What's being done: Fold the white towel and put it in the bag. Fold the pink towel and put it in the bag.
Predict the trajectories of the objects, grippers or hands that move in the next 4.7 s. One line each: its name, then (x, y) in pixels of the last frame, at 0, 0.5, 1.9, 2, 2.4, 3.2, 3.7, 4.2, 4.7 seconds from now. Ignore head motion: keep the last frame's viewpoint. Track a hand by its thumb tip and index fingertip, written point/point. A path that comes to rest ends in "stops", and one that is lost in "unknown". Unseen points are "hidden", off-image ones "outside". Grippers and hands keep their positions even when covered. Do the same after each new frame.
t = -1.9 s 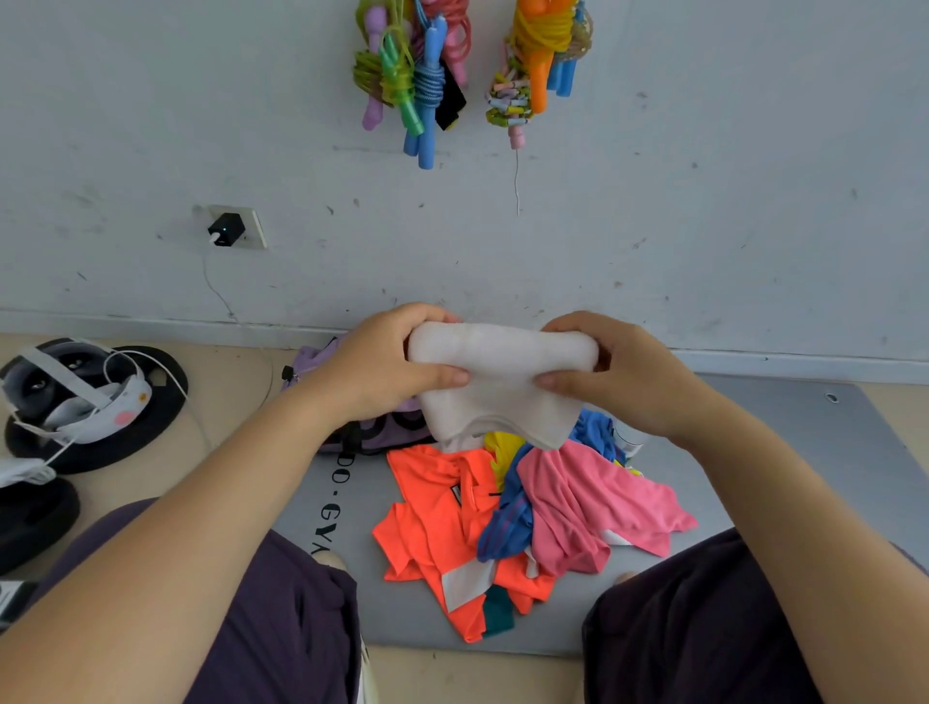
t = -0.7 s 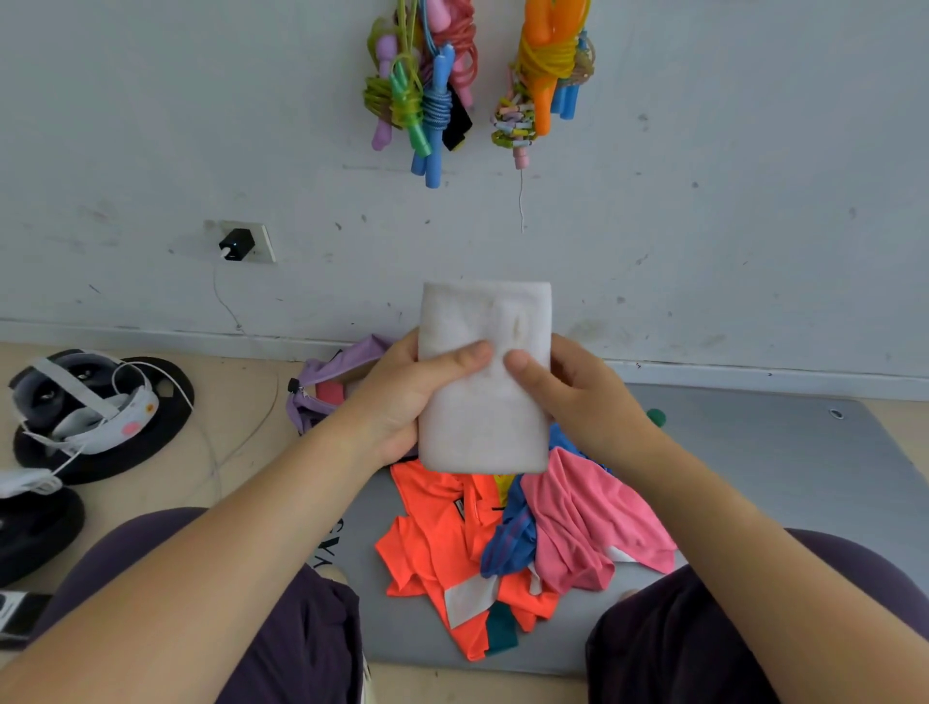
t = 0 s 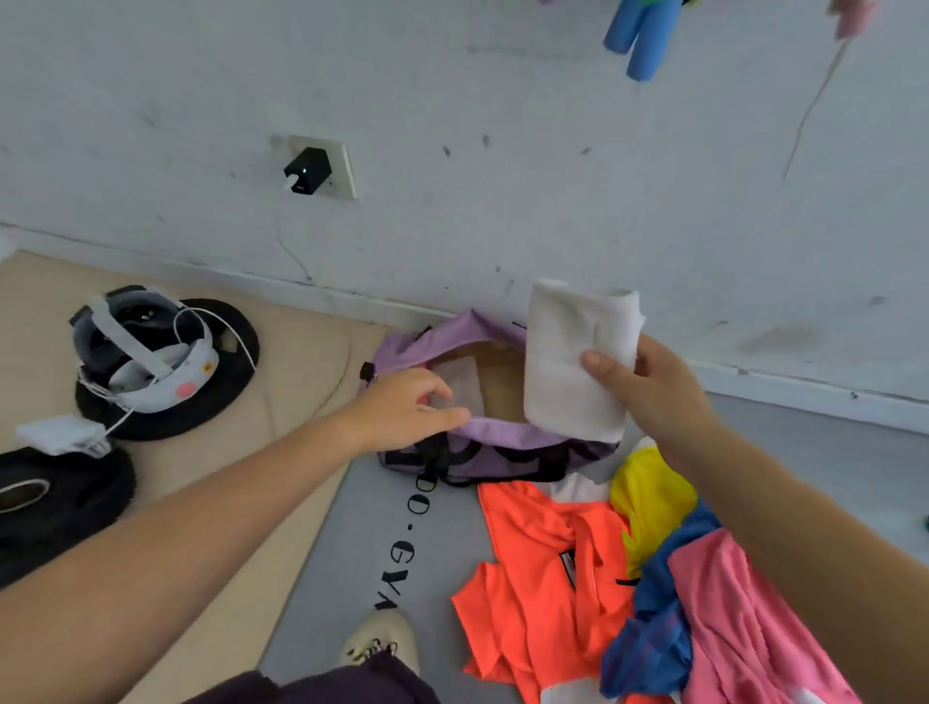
white towel: (581, 360) (503, 395) (517, 393) stops
pink towel: (748, 627) (748, 627) (664, 558) (660, 526) (649, 680) outside outside outside outside
purple duffel bag: (476, 404) (473, 403) (420, 397) stops
left hand: (466, 415)/(453, 402) (463, 446)/(448, 426) (716, 519)/(704, 510) (735, 492)/(692, 478) unknown
right hand: (583, 354)/(588, 348) (504, 382)/(523, 383) (696, 525)/(694, 524) (708, 508)/(691, 500) unknown

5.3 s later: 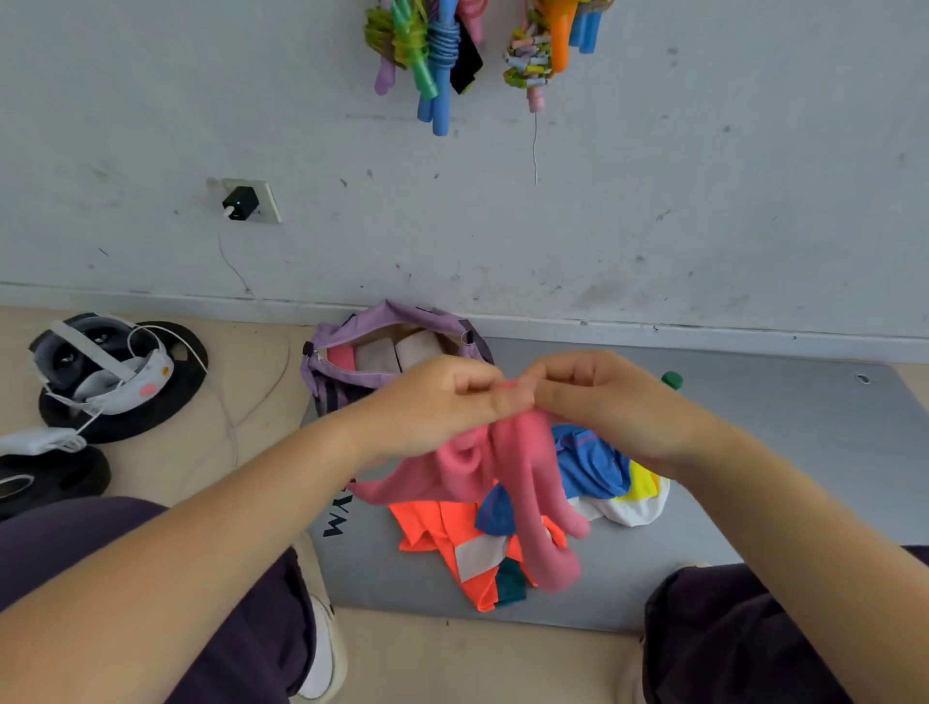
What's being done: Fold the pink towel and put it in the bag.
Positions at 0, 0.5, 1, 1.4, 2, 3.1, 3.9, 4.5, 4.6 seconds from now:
pink towel: (496, 467) (486, 466) (478, 413) (472, 486) (488, 430) (482, 441) (511, 444) (510, 506) (513, 474)
left hand: (539, 393)/(508, 417) (520, 372)/(522, 360) (478, 320)/(470, 295) (509, 357)/(493, 372) (496, 362)/(498, 361) (476, 353)/(474, 359) (513, 375)/(531, 372) (484, 349)/(490, 356) (459, 322)/(464, 323)
right hand: (518, 389)/(512, 413) (524, 394)/(513, 405) (535, 394)/(523, 399) (538, 373)/(536, 385) (530, 390)/(513, 350) (526, 403)/(535, 408) (516, 370)/(543, 368) (522, 436)/(517, 424) (537, 444)/(532, 441)

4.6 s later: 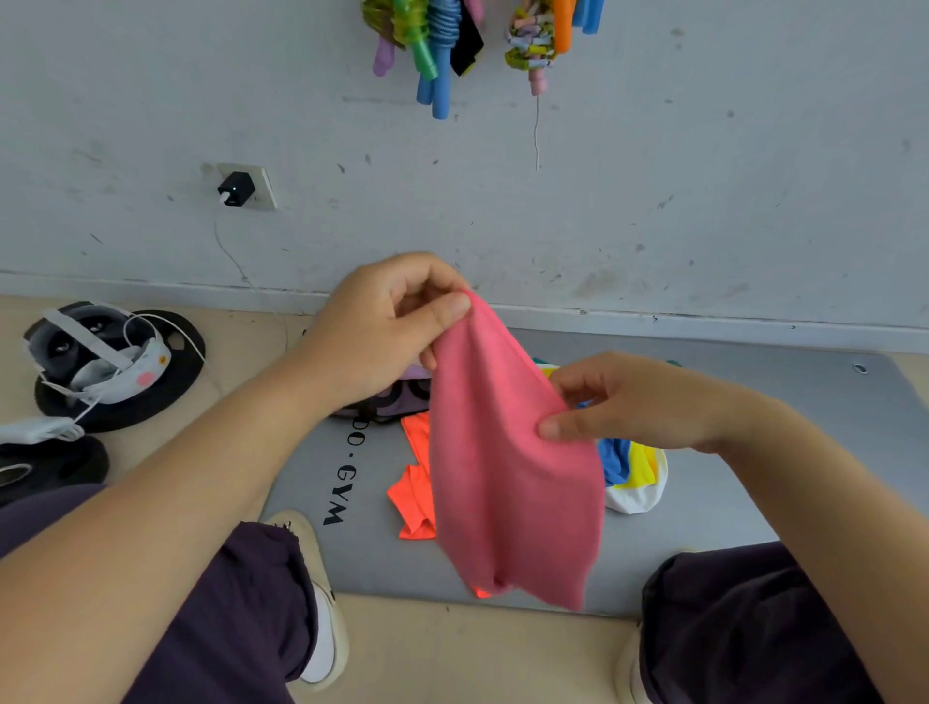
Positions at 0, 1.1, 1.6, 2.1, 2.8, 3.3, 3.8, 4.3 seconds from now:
pink towel: (515, 457) (514, 381) (516, 367) (506, 413) (509, 458) (500, 421) (520, 390) (511, 386)
left hand: (461, 304)/(466, 306) (427, 345)/(427, 337) (400, 288)/(406, 298) (402, 288)/(392, 299) (505, 347)/(516, 356) (499, 367)/(502, 353) (447, 324)/(455, 324) (479, 278)/(511, 303)
right hand: (539, 427)/(533, 425) (650, 321)/(640, 323) (637, 308)/(631, 304) (607, 320)/(623, 317) (512, 374)/(518, 367) (559, 386)/(562, 352) (585, 348)/(572, 310) (619, 258)/(602, 283)

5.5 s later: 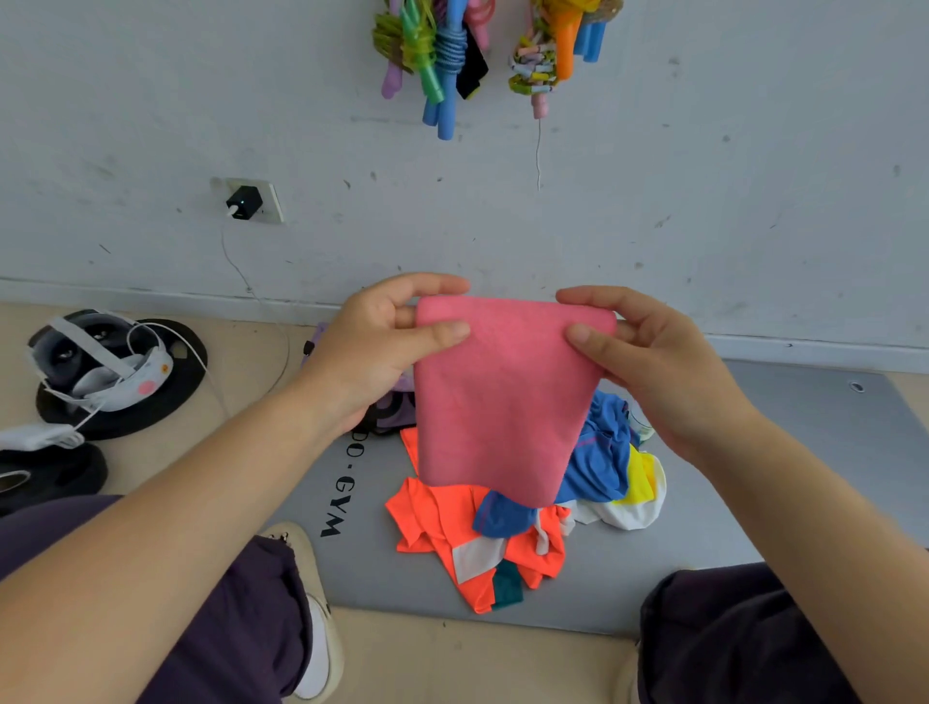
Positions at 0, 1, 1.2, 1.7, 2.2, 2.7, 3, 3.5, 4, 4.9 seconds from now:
pink towel: (505, 395) (549, 405) (501, 378) (505, 376) (541, 337) (462, 303) (446, 318) (427, 336) (422, 345) (429, 344)
purple duffel bag: (380, 399) (380, 399) (380, 399) (380, 399) (380, 399) (380, 399) (391, 339) (380, 339) (383, 341) (387, 346)
left hand: (469, 327)/(469, 287) (491, 365)/(512, 363) (465, 328)/(479, 325) (477, 366)/(467, 336) (482, 320)/(473, 334) (466, 306)/(468, 309) (398, 361)/(381, 356) (392, 362)/(384, 367) (398, 363)/(388, 368) (402, 366)/(391, 370)
right hand: (571, 331)/(559, 296) (620, 275)/(590, 313) (554, 340)/(581, 278) (549, 380)/(550, 360) (550, 324)/(574, 332) (471, 316)/(462, 330) (450, 322)/(448, 333) (436, 333)/(444, 334) (419, 347)/(438, 344) (429, 360)/(441, 344)

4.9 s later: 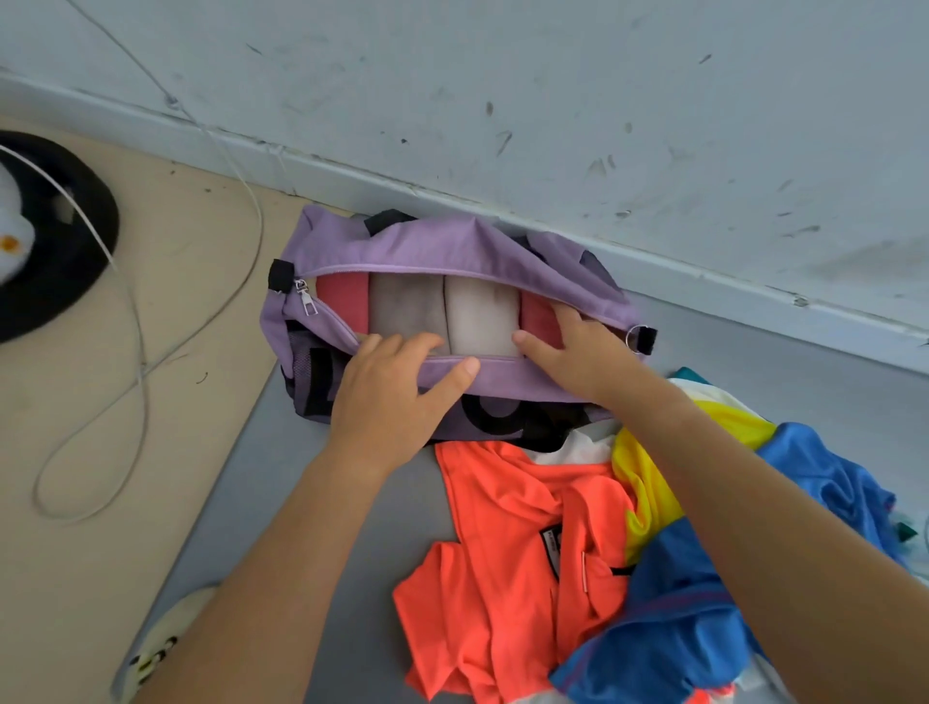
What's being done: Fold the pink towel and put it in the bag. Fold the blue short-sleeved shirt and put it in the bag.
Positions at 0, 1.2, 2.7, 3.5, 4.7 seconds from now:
pink towel: (540, 318) (616, 363) stops
left hand: (473, 359)/(441, 344) (827, 591)/(787, 570) unknown
right hand: (519, 334)/(543, 296) (859, 608)/(832, 600) unknown

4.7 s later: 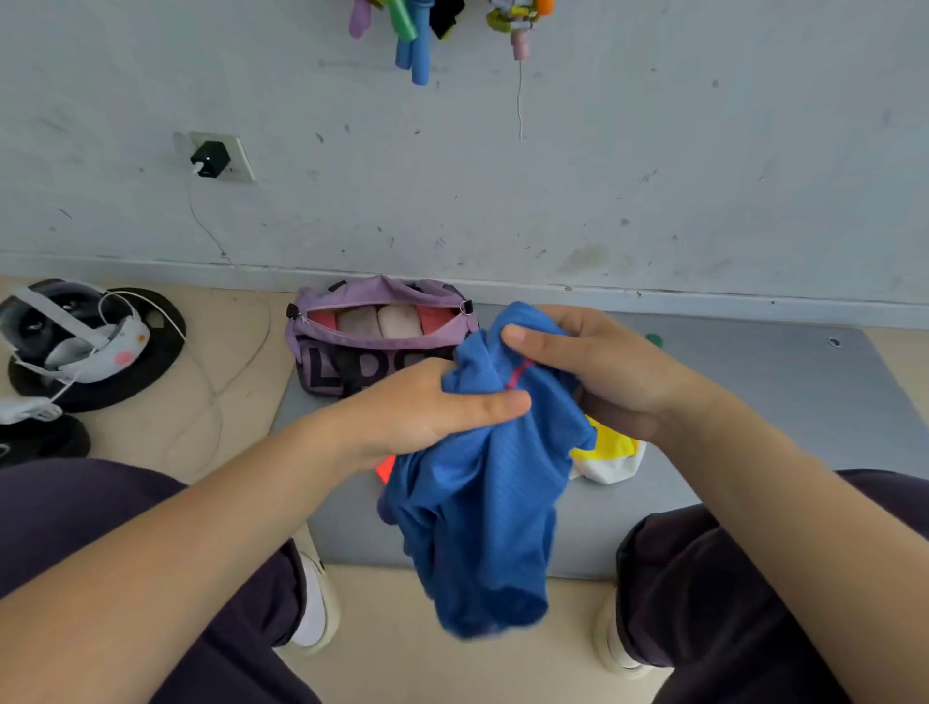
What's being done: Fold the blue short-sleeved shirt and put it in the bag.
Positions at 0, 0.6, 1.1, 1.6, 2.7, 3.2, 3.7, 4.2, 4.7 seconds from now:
blue short-sleeved shirt: (486, 464) (445, 349) (458, 402) (466, 418) (445, 467) (434, 416) (469, 483) (465, 458) (442, 451)
left hand: (531, 406)/(529, 399) (459, 302)/(462, 305) (478, 332)/(482, 316) (464, 315)/(467, 296) (478, 363)/(469, 372) (406, 284)/(406, 294) (509, 401)/(491, 377) (492, 335)/(483, 373) (473, 328)/(446, 345)
right hand: (508, 333)/(486, 347) (503, 333)/(497, 332) (512, 315)/(521, 328) (517, 326)/(516, 334) (485, 380)/(483, 376) (520, 370)/(521, 374) (489, 382)/(477, 385) (486, 363)/(502, 393) (491, 375)/(491, 395)

